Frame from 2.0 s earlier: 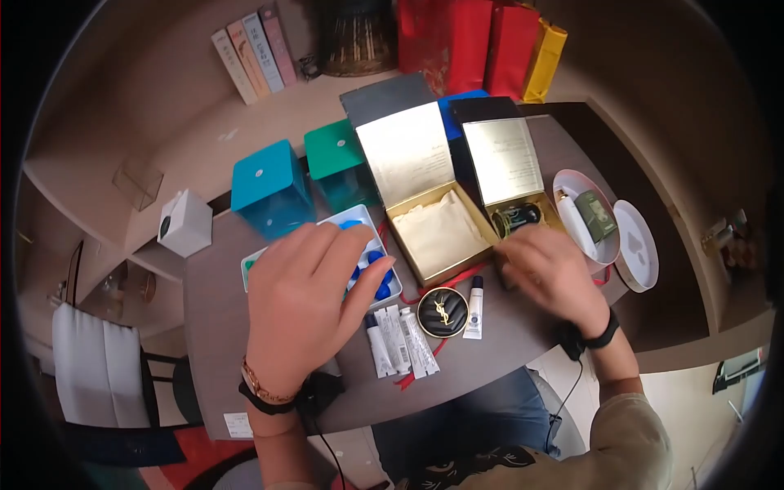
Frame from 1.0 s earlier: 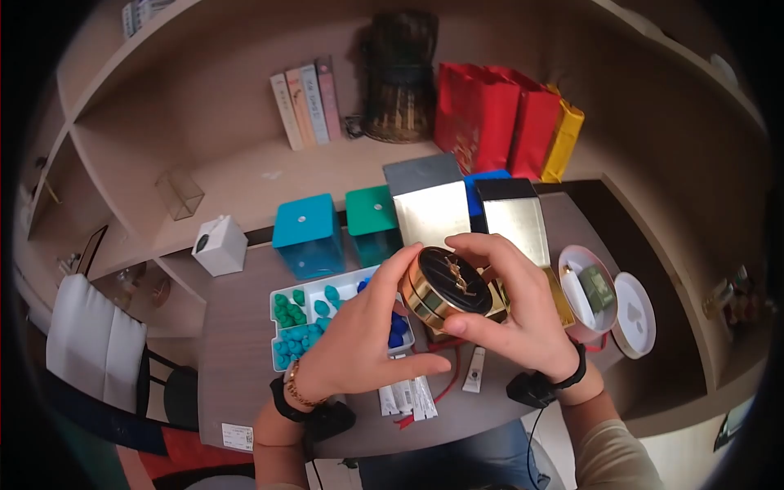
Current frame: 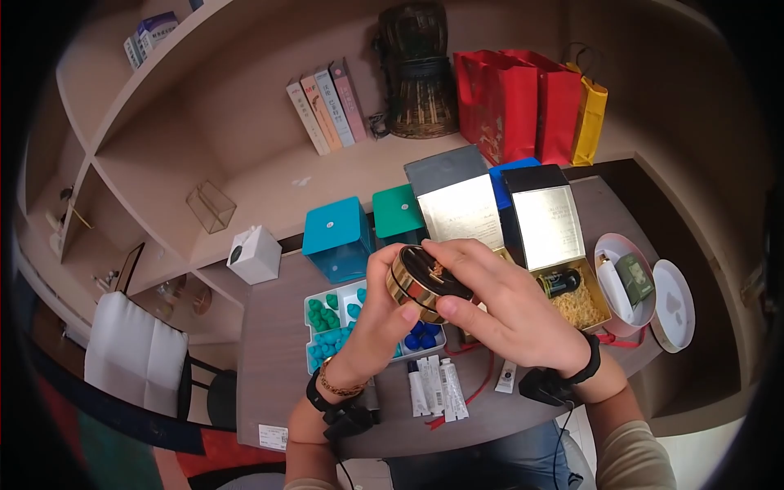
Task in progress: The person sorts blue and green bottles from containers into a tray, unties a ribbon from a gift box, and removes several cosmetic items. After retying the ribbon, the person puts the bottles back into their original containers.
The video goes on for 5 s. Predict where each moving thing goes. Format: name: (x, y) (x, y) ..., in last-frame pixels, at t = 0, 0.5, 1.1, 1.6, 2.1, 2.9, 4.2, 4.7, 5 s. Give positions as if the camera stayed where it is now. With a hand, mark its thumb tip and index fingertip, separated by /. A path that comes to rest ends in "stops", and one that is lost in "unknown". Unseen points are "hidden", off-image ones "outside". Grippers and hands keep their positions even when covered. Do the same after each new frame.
round black and gold compact: (426, 284) (462, 308) (441, 302) (464, 321) (568, 287) (571, 308) stops
small white tube with dark cap: (507, 376) (507, 376) (507, 376) (507, 376) (507, 376) (507, 376) (570, 301) (535, 300) hidden
left hand: (417, 305)/(410, 246) (452, 366)/(433, 243) (438, 341)/(419, 244) (469, 362)/(426, 249) (473, 380)/(481, 331) (468, 374)/(468, 353) (410, 340)/(408, 301) stops
right hand: (442, 303)/(436, 246) (496, 244)/(465, 252) (451, 346)/(444, 268) (480, 363)/(449, 293) (564, 318)/(571, 260) (562, 330)/(568, 309) (582, 318)/(575, 307) (546, 320)/(540, 305) (537, 320)/(534, 299)

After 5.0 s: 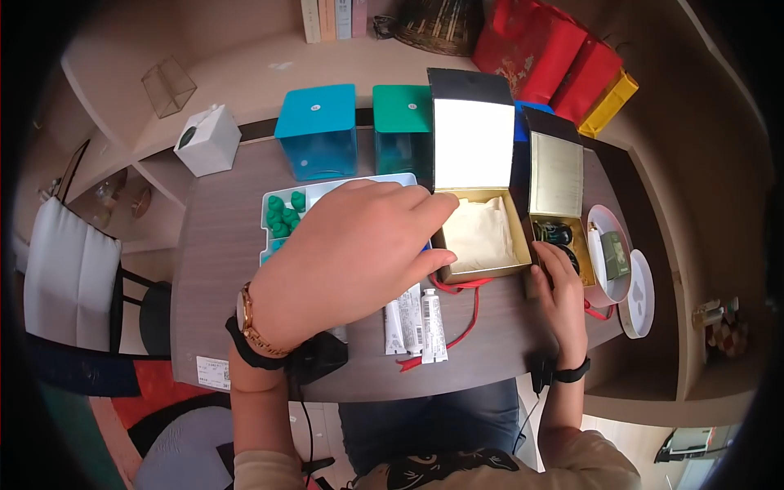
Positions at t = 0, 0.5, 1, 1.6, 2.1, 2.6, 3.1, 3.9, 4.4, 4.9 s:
pink hand cream tube: (432, 326) (432, 326) (433, 342) (430, 342) (442, 334) (480, 322) (569, 279) (590, 248) (600, 255) (590, 258)
left hand: (442, 260)/(443, 209) (431, 277)/(451, 253) (432, 318)/(456, 305) (421, 309)/(430, 309) (429, 313)/(433, 312) (475, 309)/(491, 299) (463, 305)/(490, 251) (450, 302)/(464, 261) (447, 301)/(463, 258) unknown
right hand: (538, 268)/(539, 245) (553, 267)/(550, 240) (548, 274)/(550, 260) (542, 271)/(541, 241) (536, 320)/(541, 301) (503, 336)/(493, 312) (581, 303)/(586, 284) (601, 255)/(607, 260) (618, 263)/(625, 255) (605, 269)/(606, 263)

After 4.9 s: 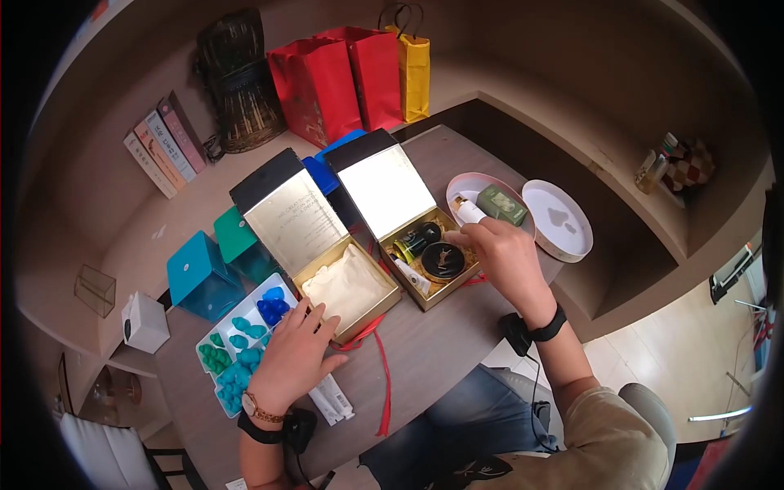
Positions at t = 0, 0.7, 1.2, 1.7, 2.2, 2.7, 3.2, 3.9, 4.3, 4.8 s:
round black and gold compact: (442, 261) (442, 261) (442, 261) (442, 261) (442, 261) (437, 268) (394, 243) (343, 285) stops
pink hand cream tube: (458, 238) (452, 240) (448, 238) (459, 242) (456, 245) (480, 245) (471, 240) (454, 251) (433, 246) (430, 254)
right hand: (471, 242)/(468, 236) (454, 239)/(471, 242) (449, 238)/(466, 240) (471, 232)/(479, 230) (460, 240)/(469, 236) (498, 243)/(498, 239) (490, 235)/(490, 230) (472, 240)/(474, 235) (447, 230)/(443, 219) (446, 249)/(441, 238)

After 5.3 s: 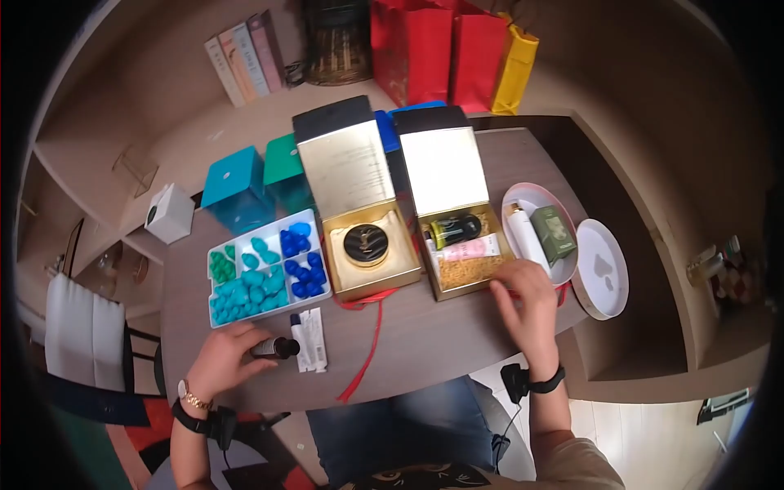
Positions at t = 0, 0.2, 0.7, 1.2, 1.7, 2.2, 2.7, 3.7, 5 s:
round black and gold compact: (365, 245) (365, 245) (365, 245) (365, 245) (365, 245) (365, 245) (358, 249) (348, 253) (361, 241)
brown bottle with black cap: (274, 349) (337, 328) (490, 261) (479, 268) stops
pink hand cream tube: (316, 339) (316, 339) (316, 339) (316, 339) (316, 339) (336, 335) (294, 159) (332, 222) (373, 272)
slim white tube with navy cap: (301, 344) (301, 344) (301, 344) (301, 344) (301, 344) (331, 344) (309, 186) hidden hidden
left hand: (273, 366)/(270, 339) (335, 355)/(326, 318) (480, 277)/(475, 254) (392, 267)/(396, 257) (296, 350)/(319, 332) (312, 347)/(319, 329) (309, 209)/(292, 175) (357, 233)/(350, 234) (384, 271)/(362, 268)
right hand: (495, 287)/(500, 274) (475, 303)/(487, 273) (477, 307)/(519, 257) (479, 305)/(490, 268) (480, 302)/(488, 268) (481, 312)/(481, 290) (373, 263)/(364, 258) (368, 232)/(354, 215) (387, 225)/(389, 220)

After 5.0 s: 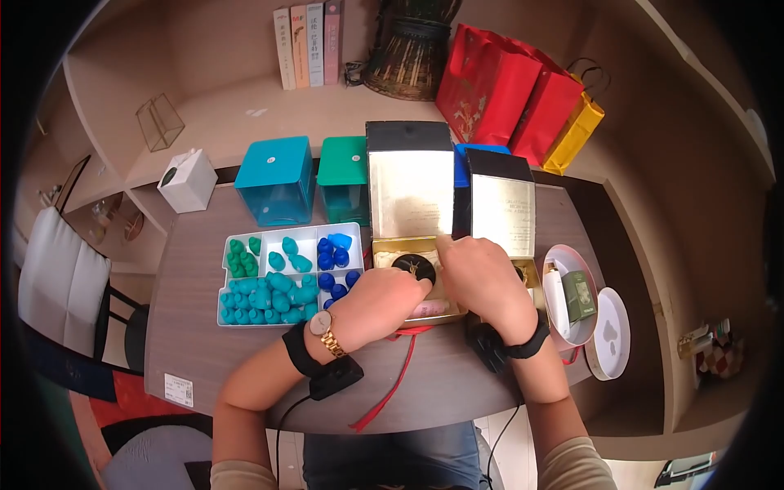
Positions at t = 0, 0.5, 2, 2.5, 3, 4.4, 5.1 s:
round floral box lid: (609, 333) (609, 333) (609, 333) (609, 333) (609, 333) (652, 315) (581, 292)
left hand: (434, 308)/(409, 300) (393, 306)/(392, 306) (418, 415)/(451, 362) (421, 405)/(451, 362) (416, 399)/(450, 366) (418, 404)/(440, 380) unknown
right hand: (449, 263)/(452, 259) (450, 277)/(448, 280) (354, 413)/(320, 367) (351, 413)/(323, 367) (349, 412)/(325, 369) (647, 335)/(648, 334) (610, 307)/(601, 301)

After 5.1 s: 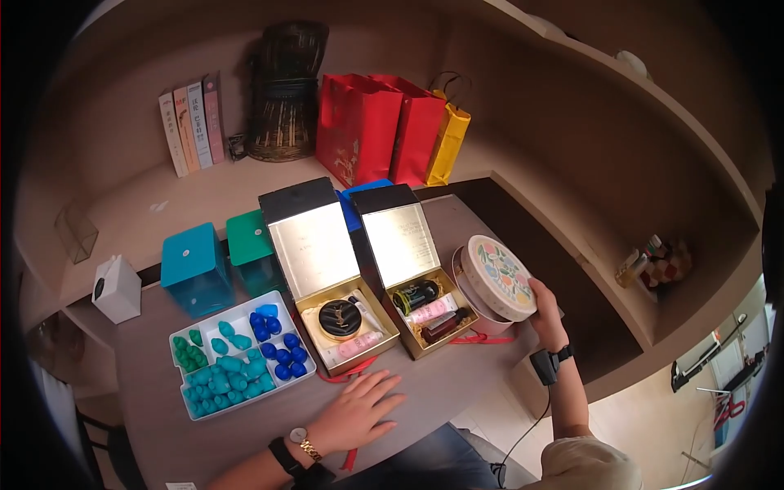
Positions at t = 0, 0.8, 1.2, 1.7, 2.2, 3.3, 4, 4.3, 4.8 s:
round floral box lid: (500, 277) (494, 276) (496, 283) (487, 267) (486, 265) (481, 262) (476, 248) stops
round pink gift box: (480, 300) (480, 300) (480, 300) (477, 297) (480, 301) (466, 300) (464, 292) stops
right hand: (531, 278)/(520, 276) (517, 279)/(518, 270) (519, 282)/(525, 270) (511, 267)/(514, 257) (512, 265)/(516, 259) (482, 302)/(489, 268) (476, 287)/(501, 267) (471, 284)/(487, 249) (479, 285)/(486, 249)

